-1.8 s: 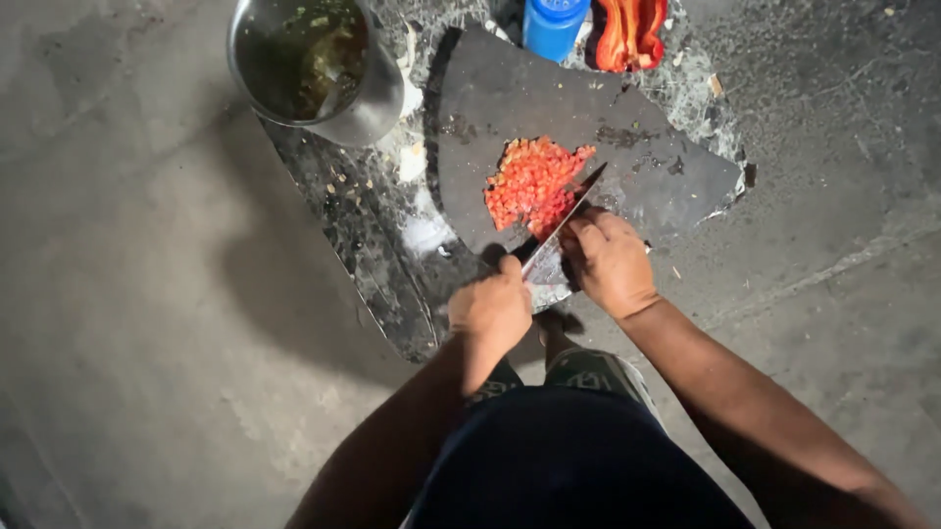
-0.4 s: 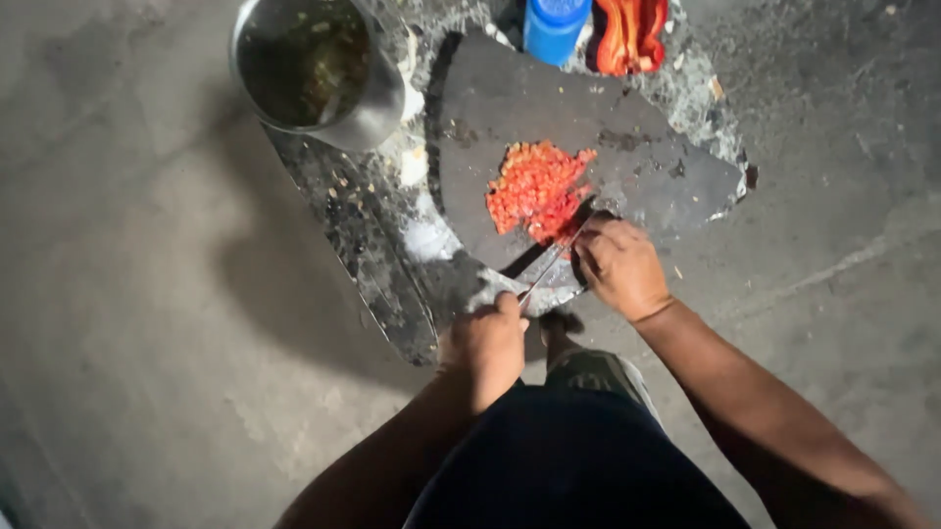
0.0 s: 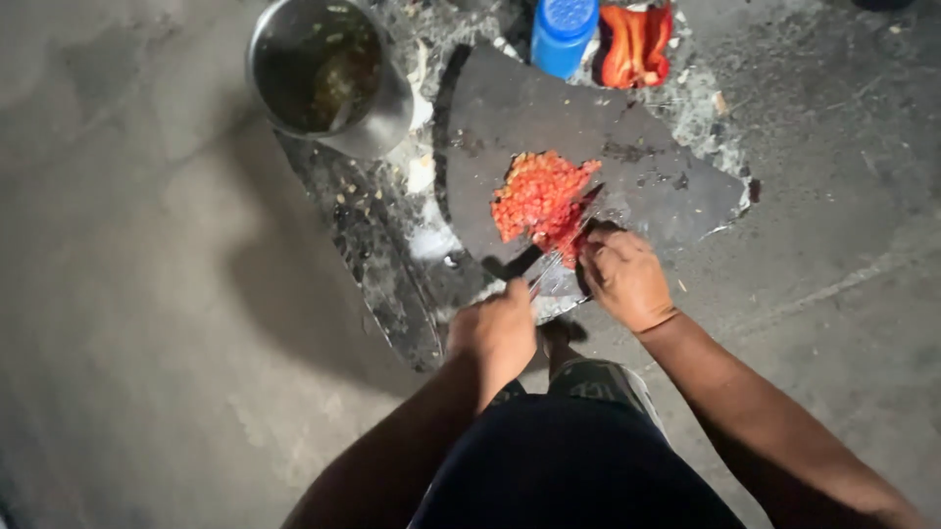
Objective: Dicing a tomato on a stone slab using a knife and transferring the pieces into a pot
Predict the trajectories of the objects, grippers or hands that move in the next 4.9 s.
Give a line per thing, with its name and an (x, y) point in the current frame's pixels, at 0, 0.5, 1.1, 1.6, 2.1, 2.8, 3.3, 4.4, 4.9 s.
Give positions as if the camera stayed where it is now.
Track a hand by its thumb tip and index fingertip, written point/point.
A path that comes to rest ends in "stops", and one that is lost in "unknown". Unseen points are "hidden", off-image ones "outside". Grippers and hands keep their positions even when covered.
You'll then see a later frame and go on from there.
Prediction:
kitchen knife: (557, 248) (562, 254) (558, 254) (558, 271) (563, 273) (564, 247) (578, 247) (547, 273) (561, 268)
left hand: (526, 313)/(519, 303) (526, 313)/(519, 306) (522, 316)/(509, 306) (524, 327)/(511, 318) (519, 335)/(510, 324) (537, 308)/(519, 287) (541, 306)/(531, 295) (520, 328)/(502, 316) (522, 316)/(514, 314)
right hand: (579, 254)/(588, 251) (585, 259)/(598, 258) (583, 257)/(596, 259) (583, 258)/(594, 260) (588, 262)/(595, 259) (590, 270)/(596, 263) (585, 266)/(594, 261) (586, 258)/(591, 239) (588, 256)/(595, 243)

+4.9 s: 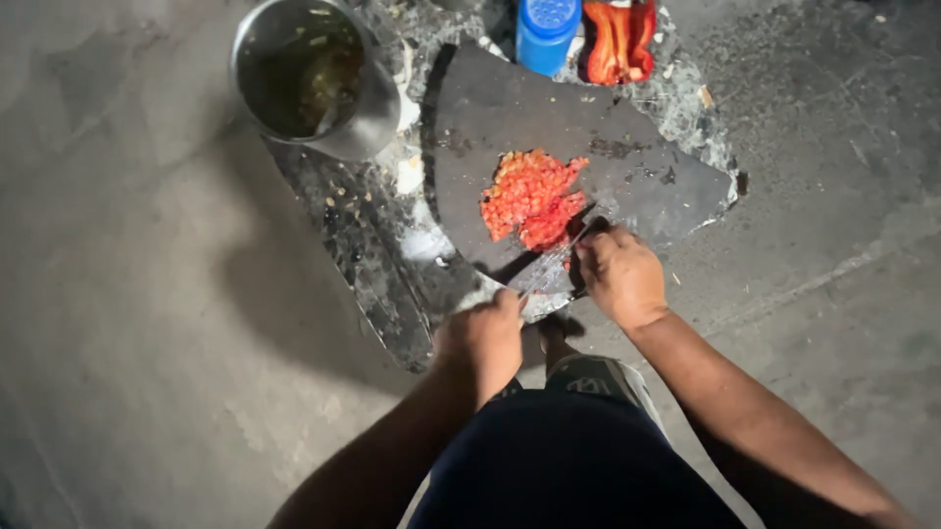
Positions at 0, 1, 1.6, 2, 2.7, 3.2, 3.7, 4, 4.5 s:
kitchen knife: (551, 266) (561, 263) (522, 237) (537, 278) (554, 253) (534, 236) (370, 58) (393, 121) (461, 236)
steel pot: (313, 76) (313, 76) (313, 76) (313, 76) (313, 76) (313, 76) (300, 66) (321, 118) (355, 195)
left hand: (514, 315)/(506, 313) (513, 307)/(511, 297) (503, 316)/(479, 305) (514, 327)/(498, 318) (504, 292)/(502, 286) (489, 308)/(476, 292) (345, 154)/(331, 136) (360, 198)/(345, 185) (437, 307)/(427, 271)
right hand: (579, 253)/(586, 241) (593, 261)/(594, 249) (571, 219)/(573, 196) (573, 244)/(578, 233) (591, 251)/(594, 235) (639, 262)/(643, 247) (649, 313)/(651, 301) (612, 344)/(615, 335) (558, 264)/(595, 227)

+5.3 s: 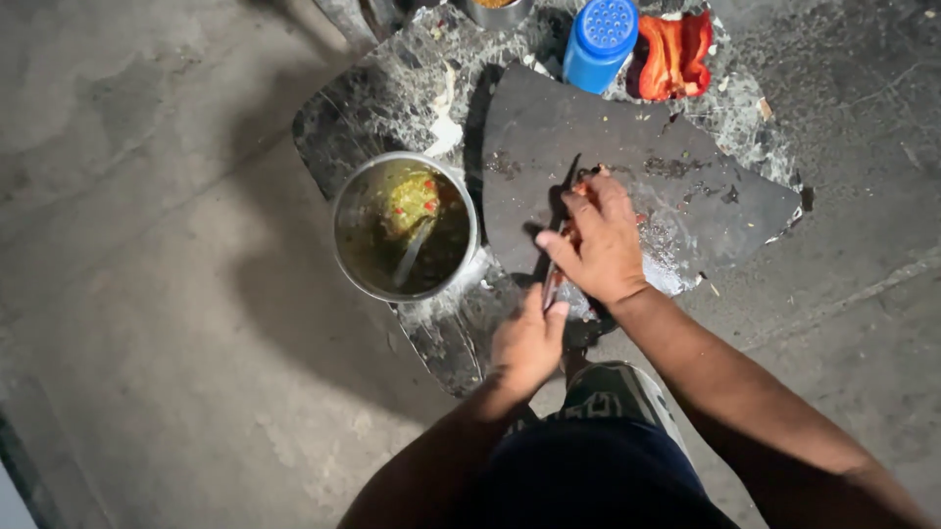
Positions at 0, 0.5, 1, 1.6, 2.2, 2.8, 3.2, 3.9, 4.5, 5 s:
kitchen knife: (557, 250) (573, 252) (362, 240) (526, 265) (594, 273) (429, 280) (411, 241) (574, 278) (620, 289) (476, 241)
diced tomato: (578, 220) (602, 215) (413, 222) (422, 204) (422, 204) (431, 204) (421, 203) stops
left hand: (566, 304)/(548, 288) (575, 302)/(556, 278) (369, 306)/(361, 281) (501, 336)/(494, 305) (595, 329)/(581, 320) (445, 343)/(429, 314) (398, 335)/(402, 310) (537, 333)/(530, 306) (607, 347)/(593, 329) (485, 356)/(461, 317)
right hand: (542, 240)/(565, 196) (580, 199)/(591, 186) (381, 216)/(391, 193) (596, 209)/(599, 169) (591, 244)/(598, 234) (404, 228)/(410, 216) (467, 231)/(463, 217) (694, 162)/(669, 147) (688, 267)/(674, 224) (486, 259)/(489, 189)

